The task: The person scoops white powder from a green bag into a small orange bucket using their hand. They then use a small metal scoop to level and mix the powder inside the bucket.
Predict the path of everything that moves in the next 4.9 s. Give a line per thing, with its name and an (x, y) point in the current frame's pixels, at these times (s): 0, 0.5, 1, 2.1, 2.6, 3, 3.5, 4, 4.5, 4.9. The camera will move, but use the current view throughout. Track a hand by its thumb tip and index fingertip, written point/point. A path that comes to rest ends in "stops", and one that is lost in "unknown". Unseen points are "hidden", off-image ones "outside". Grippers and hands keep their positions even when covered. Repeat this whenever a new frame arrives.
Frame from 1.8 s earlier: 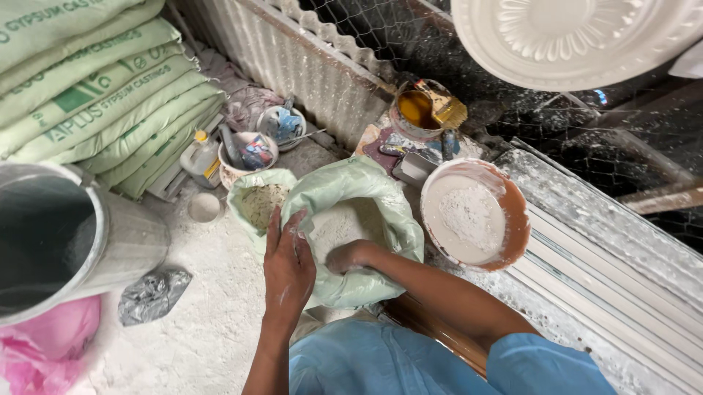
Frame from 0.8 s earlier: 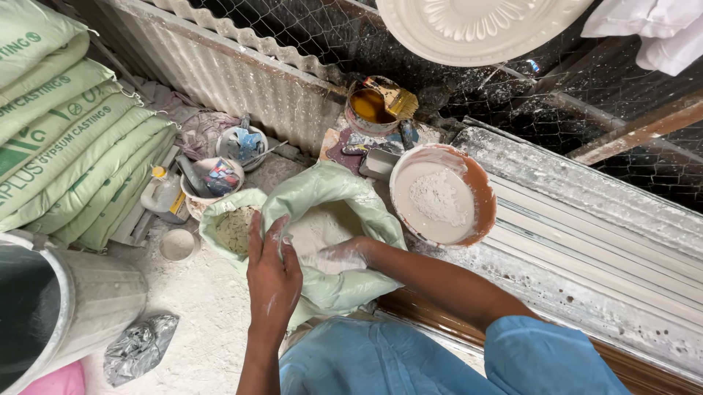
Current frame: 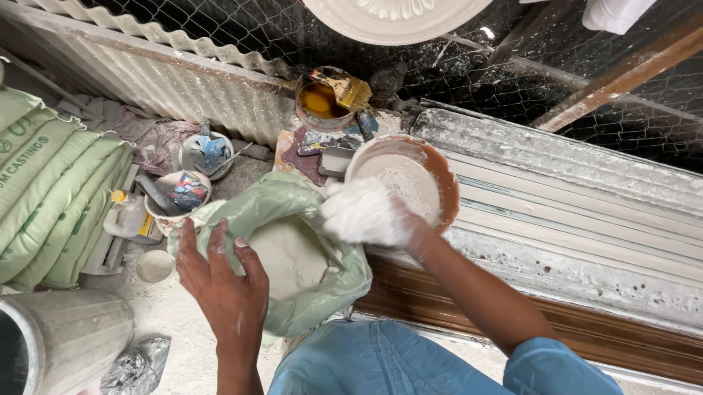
left hand: (241, 245)/(222, 223) (263, 237)/(246, 216) (253, 243)/(233, 222) (251, 270)/(209, 249) (248, 257)/(207, 235) (247, 248)/(208, 228) (249, 245)/(211, 226) (256, 248)/(217, 227) stops
right hand: (368, 198)/(352, 205) (410, 167)/(405, 170) (395, 204)/(398, 201) (273, 269)/(270, 281) (345, 187)/(327, 195) (406, 172)/(405, 164) (403, 197)/(399, 198) (273, 265)/(277, 262) (273, 259)/(268, 268) (363, 186)/(346, 195)

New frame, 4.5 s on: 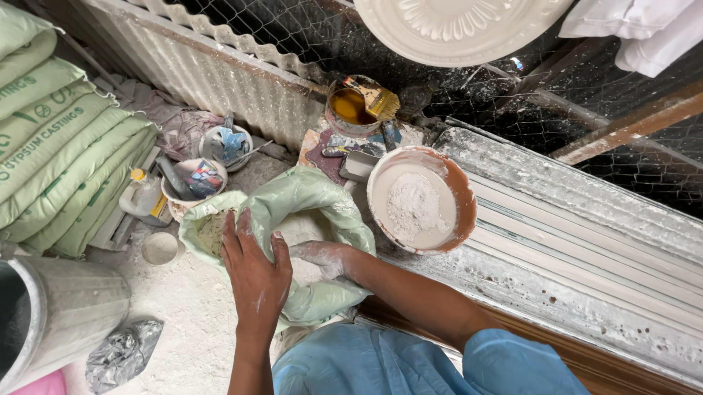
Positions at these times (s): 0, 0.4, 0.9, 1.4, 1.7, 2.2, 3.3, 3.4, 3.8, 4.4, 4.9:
green bag of white powder: (308, 244) (310, 246) (308, 245) (309, 246) (316, 235) (327, 218) (174, 386) outside outside (144, 373) (144, 373)
left hand: (276, 237)/(245, 211) (275, 233)/(243, 207) (270, 232)/(241, 206) (269, 267)/(254, 274) (254, 277)/(256, 268) (257, 262)/(257, 253) outside outside outside outside (207, 352)/(193, 338)
right hand: (284, 253)/(277, 262) (383, 192)/(364, 199) (429, 193)/(431, 179) (376, 204)/(372, 181) (351, 194)/(367, 157) (361, 159)/(369, 140) (229, 323)/(232, 313) (225, 346)/(228, 336) (184, 372)/(186, 368) (181, 369)/(195, 348) (250, 352)/(253, 342)

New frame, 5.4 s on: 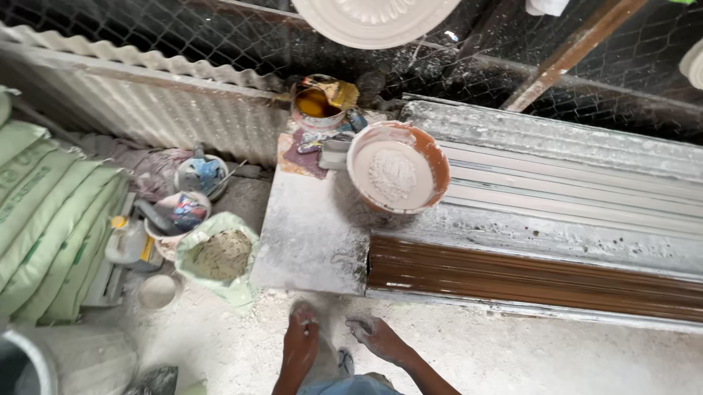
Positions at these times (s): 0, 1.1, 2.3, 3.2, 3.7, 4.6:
small orange mixing bucket: (398, 168) (398, 168) (397, 171) (317, 204) (308, 210) (314, 212)
left hand: (314, 321)/(305, 307) (314, 235)/(310, 224) (358, 191)/(354, 200) (275, 232)/(274, 243) (274, 238)/(275, 252) (273, 258)/(255, 259)
right hand: (351, 327)/(346, 317) (394, 185)/(384, 190) (428, 154)/(437, 163) (364, 182)/(369, 182) (367, 190)/(372, 191) (336, 207)/(332, 198)

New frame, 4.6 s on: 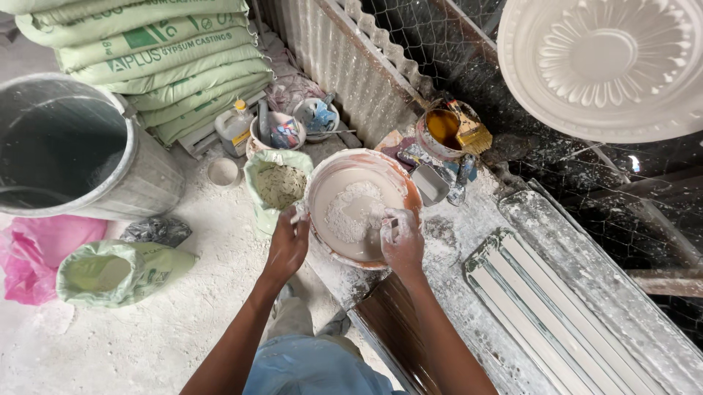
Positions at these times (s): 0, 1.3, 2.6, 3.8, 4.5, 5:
small orange mixing bucket: (361, 208) (382, 206) (367, 212) (366, 212) (367, 212) (373, 213)
left hand: (305, 217)/(293, 206) (335, 195)/(313, 177) (321, 197)/(307, 180) (302, 196)/(298, 194) (303, 198)/(301, 201) (289, 233)/(303, 240)
right hand: (387, 222)/(390, 212) (391, 226)/(396, 217) (379, 240)/(402, 223) (379, 237)/(398, 223) (382, 234)/(397, 222) (406, 223)/(410, 214)

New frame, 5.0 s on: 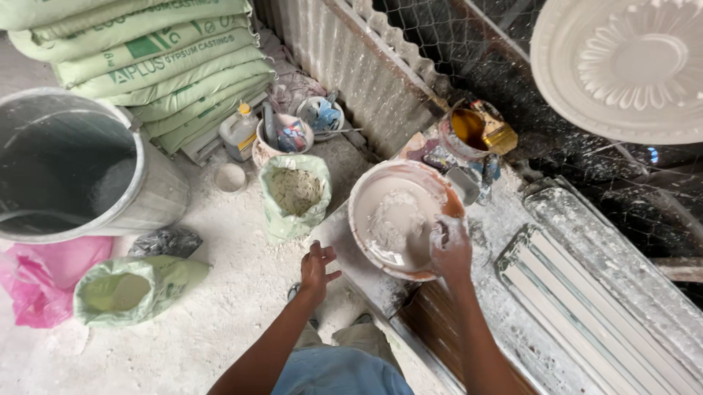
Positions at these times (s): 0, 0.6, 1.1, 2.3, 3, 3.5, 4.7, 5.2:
green bag of white powder: (132, 290) (132, 290) (132, 290) (163, 293) (154, 279) stops
left hand: (316, 242)/(327, 247) (262, 321)/(275, 322) (143, 345)/(140, 343) (164, 324)/(148, 326) (211, 303)/(218, 299) (300, 261)/(302, 255) (354, 194)/(345, 181) (355, 193)/(343, 178)
right hand: (437, 228)/(440, 217) (411, 255)/(413, 243) (196, 307)/(194, 300) (170, 310)/(174, 306) (204, 248)/(188, 253) (377, 213)/(375, 210) (386, 219)/(385, 198) (388, 235)/(377, 235)

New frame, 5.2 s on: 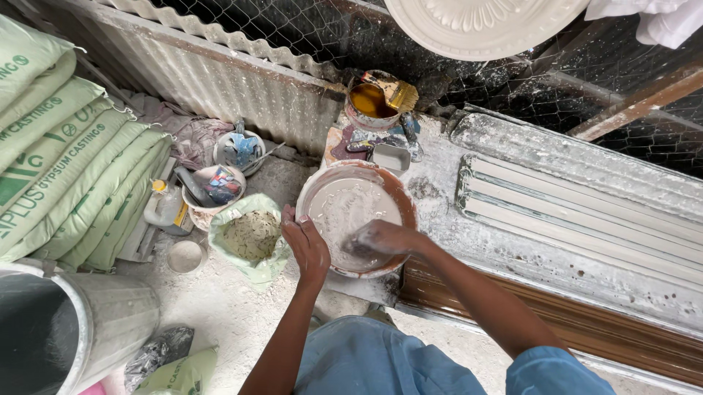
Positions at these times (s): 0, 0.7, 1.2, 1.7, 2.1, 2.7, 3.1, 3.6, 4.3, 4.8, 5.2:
right hand: (355, 235)/(346, 239) (370, 210)/(360, 194) (381, 213)/(376, 205) (382, 214)/(377, 207) (383, 219)/(376, 211) (387, 217)/(379, 211) (386, 213)/(381, 206) (392, 212)/(388, 205) stops

